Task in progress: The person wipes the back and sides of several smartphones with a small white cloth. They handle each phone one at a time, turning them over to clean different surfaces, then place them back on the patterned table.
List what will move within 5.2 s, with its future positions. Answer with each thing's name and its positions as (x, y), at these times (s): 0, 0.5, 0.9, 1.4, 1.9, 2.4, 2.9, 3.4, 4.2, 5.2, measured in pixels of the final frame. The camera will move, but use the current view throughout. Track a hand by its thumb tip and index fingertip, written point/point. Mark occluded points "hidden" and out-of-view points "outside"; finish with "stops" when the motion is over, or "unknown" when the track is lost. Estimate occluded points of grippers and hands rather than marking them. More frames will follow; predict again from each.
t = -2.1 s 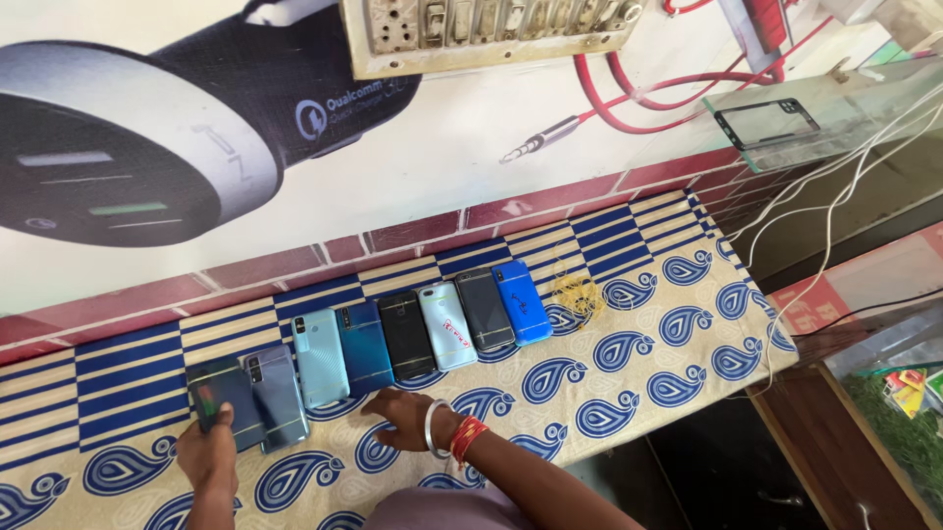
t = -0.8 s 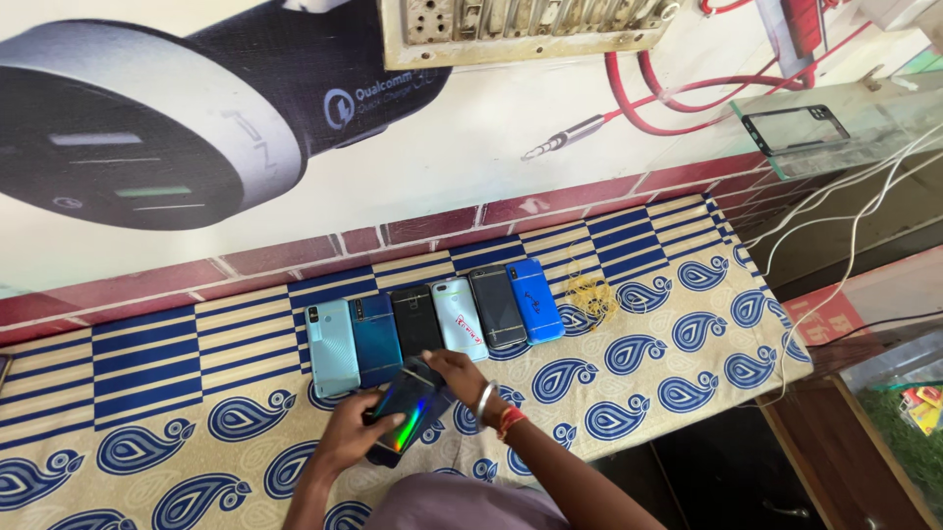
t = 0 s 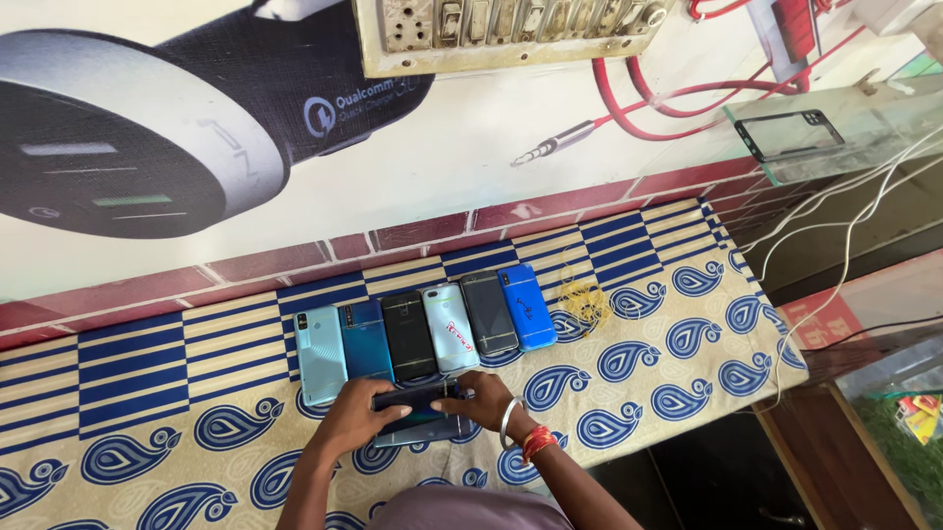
dark iridescent smartphone: (420, 399) (424, 382) (428, 361) (439, 371) (433, 370) (436, 373) (439, 375) (440, 381) (441, 395) (444, 375)
left hand: (408, 411)/(395, 405) (406, 386)/(407, 392) (431, 377)/(423, 361) (424, 361)/(415, 329) (409, 344)/(410, 333) (405, 356)/(407, 329) (415, 349)/(415, 338) (421, 353)/(414, 339) (405, 350)/(399, 338) (393, 327)/(393, 311)
right hand: (437, 407)/(459, 397) (442, 346)/(440, 348) (424, 328)/(415, 356) (444, 326)/(411, 347) (419, 356)/(408, 344) (412, 366)/(405, 355) (413, 358)/(406, 361) (412, 365)/(403, 360) (423, 345)/(410, 396) (425, 353)/(411, 360)

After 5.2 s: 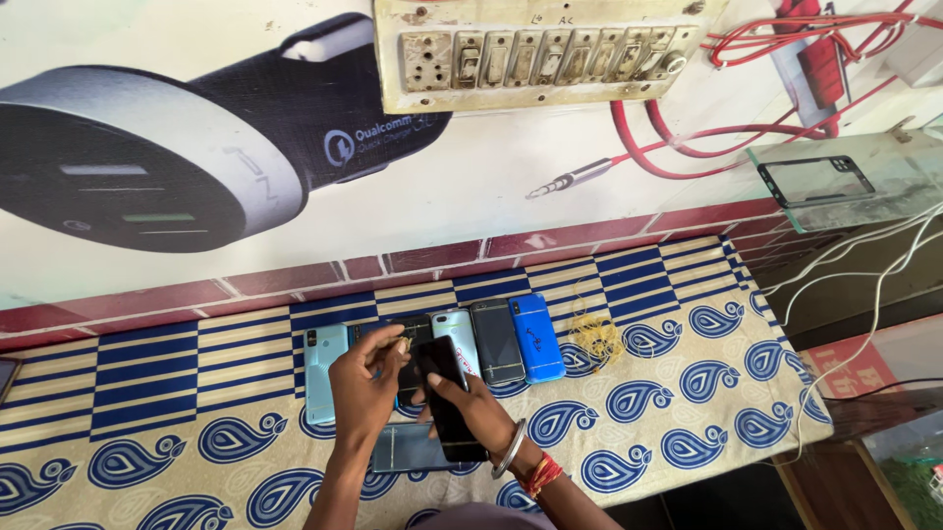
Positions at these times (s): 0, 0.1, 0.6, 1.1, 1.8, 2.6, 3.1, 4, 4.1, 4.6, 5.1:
dark iridescent smartphone: (449, 399) (457, 392) (466, 379) (474, 375) (474, 376) (481, 373) (473, 377) (475, 370) (474, 370) (477, 368) (480, 363)
thin yellow rubber band: (401, 346) (405, 351) (425, 370) (423, 362) (417, 368) (424, 373) (421, 369) hidden hidden hidden hidden
left hand: (402, 347)/(403, 331) (408, 348)/(411, 340) (427, 363)/(430, 357) (424, 361)/(433, 353) (423, 368)/(423, 355) (427, 371)/(430, 372) (423, 367)/(427, 367) (475, 419)/(473, 412) (474, 418)/(470, 413) (473, 422)/(468, 414) (488, 426)/(479, 409)
right hand: (432, 375)/(418, 381) (440, 370)/(422, 371) (445, 368)/(439, 341) (454, 364)/(446, 345) (455, 365)/(447, 344) (461, 359)/(457, 333) (456, 361)/(445, 349) (479, 333)/(447, 352) (475, 335)/(448, 354) (478, 335)/(451, 349) (482, 331)/(457, 346)

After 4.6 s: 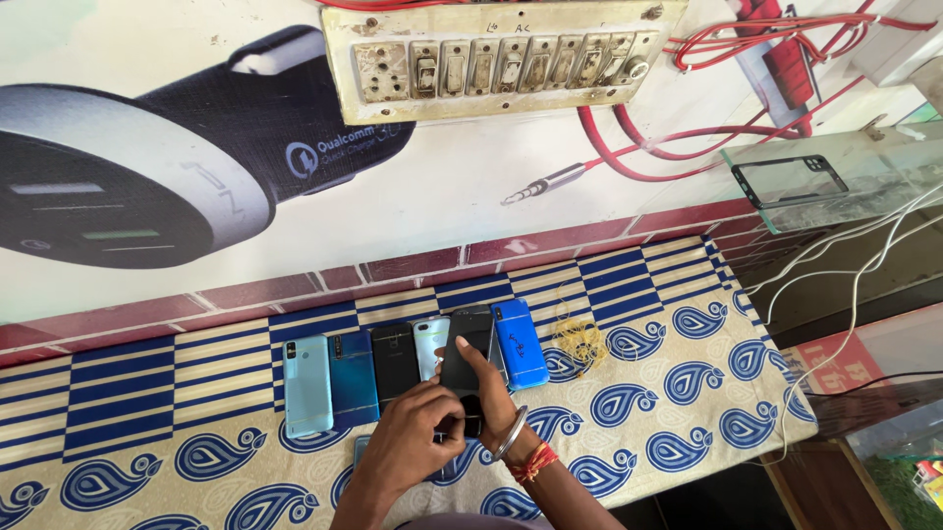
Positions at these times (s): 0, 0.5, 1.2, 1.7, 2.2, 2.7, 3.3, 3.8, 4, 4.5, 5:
dark iridescent smartphone: (464, 374) (467, 369) (468, 368) (471, 372) (465, 371) (467, 369) (471, 371) (477, 369) (477, 367) (487, 358) (473, 363)
left hand: (461, 428)/(455, 421) (476, 433)/(467, 416) (477, 443)/(468, 437) (459, 440)/(454, 433) (443, 422)/(429, 424) (437, 423)/(435, 399) (444, 420)/(429, 417) (442, 414)/(445, 397) (442, 417)/(440, 406) (461, 413)/(451, 409) (422, 382)/(423, 376)
right hand: (465, 341)/(438, 356) (469, 336)/(445, 352) (463, 336)/(441, 353) (469, 333)/(444, 354) (469, 332)/(439, 350) (471, 332)/(446, 345) (477, 333)/(451, 346) (484, 333)/(458, 343) (478, 331)/(455, 342) (495, 327)/(473, 333) (472, 332)/(451, 338)

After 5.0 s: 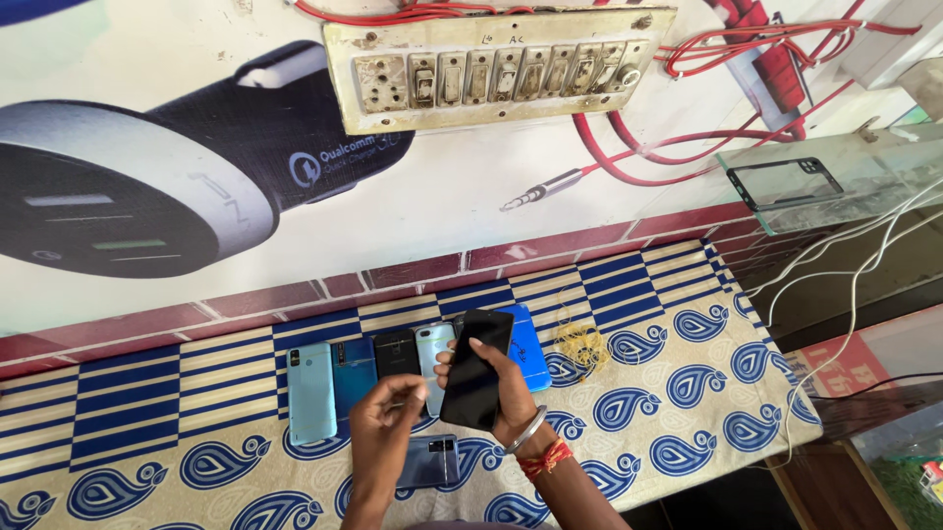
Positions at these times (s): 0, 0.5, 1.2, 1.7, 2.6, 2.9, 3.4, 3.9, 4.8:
dark iridescent smartphone: (476, 370) (467, 376) (476, 375) (479, 371) (472, 390) (472, 390) (471, 388) (467, 390) (453, 405)
thin yellow rubber band: hidden hidden hidden hidden hidden hidden (410, 384) (410, 387) (410, 353)
left hand: (425, 389)/(426, 383) (406, 397)/(402, 395) (430, 387)/(432, 383) (439, 401)/(437, 399) (428, 378)/(444, 371) (413, 374)/(415, 368) (405, 376)/(410, 373) (414, 377)/(423, 383) (412, 343)/(417, 338)
right hand: (474, 339)/(453, 344) (472, 336)/(435, 349) (483, 337)/(454, 346) (494, 334)/(458, 337) (509, 337)/(434, 364) (507, 337)/(435, 362) (498, 336)/(435, 361) (487, 337)/(427, 365) (436, 384)/(439, 387)

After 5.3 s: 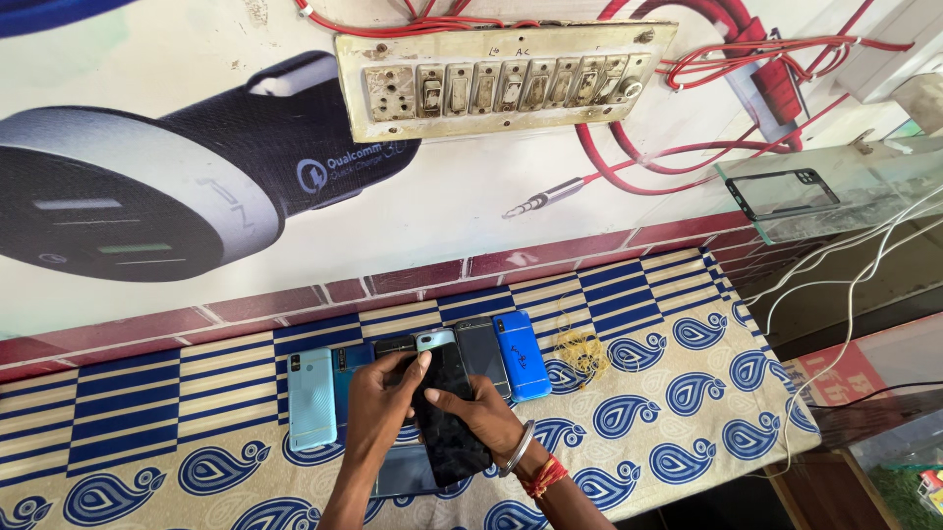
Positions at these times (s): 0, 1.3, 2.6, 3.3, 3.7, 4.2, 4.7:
dark iridescent smartphone: (449, 415) (495, 369) (482, 372) (483, 371) (485, 371) (486, 373) (466, 376)
thin yellow rubber band: (418, 356) (484, 365) (474, 365) (475, 368) (476, 369) (477, 369) (449, 370)
left hand: (429, 356)/(427, 363) (483, 427)/(471, 431) (476, 413)/(466, 414) (476, 437)/(452, 364) (467, 433)/(454, 370) (471, 429)/(455, 372) (461, 397)/(449, 383)
right hand: (431, 394)/(430, 404) (497, 337)/(490, 339) (480, 344)/(474, 349) (485, 340)/(477, 342) (485, 341)/(477, 343) (483, 344)/(476, 347) (459, 353)/(461, 352)

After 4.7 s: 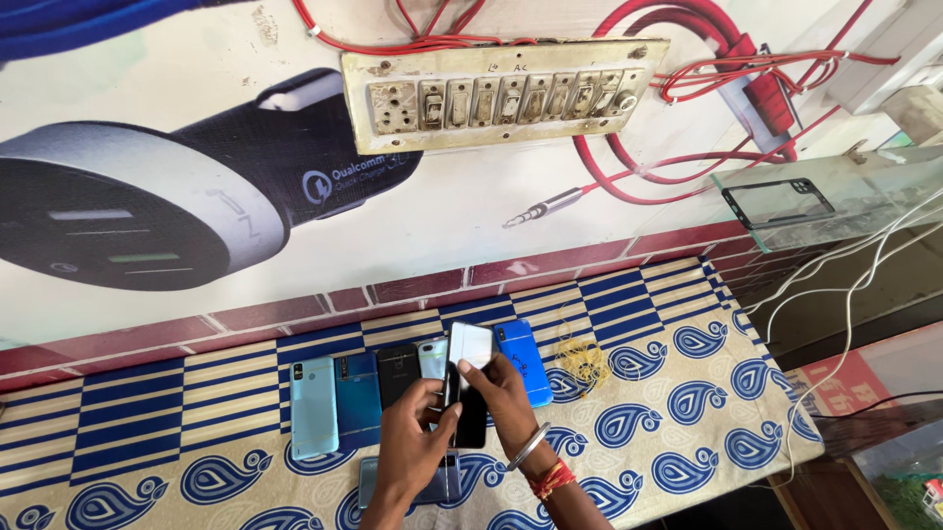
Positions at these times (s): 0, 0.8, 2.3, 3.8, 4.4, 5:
dark iridescent smartphone: (467, 386) (483, 389) (486, 401) (472, 416) (465, 422) (480, 404)
thin yellow rubber band: (451, 380) (495, 392) (501, 403) (490, 416) (480, 425) (496, 408)
left hand: (462, 407)/(450, 392) (469, 405)/(461, 382) (439, 407)/(442, 408) (428, 369)/(431, 360) (453, 370)/(448, 366) (477, 405)/(463, 385)
right hand: (461, 363)/(463, 361) (498, 353)/(460, 352) (498, 358)/(441, 363) (464, 385)/(450, 382) (454, 393)/(447, 390) (478, 375)/(470, 369)

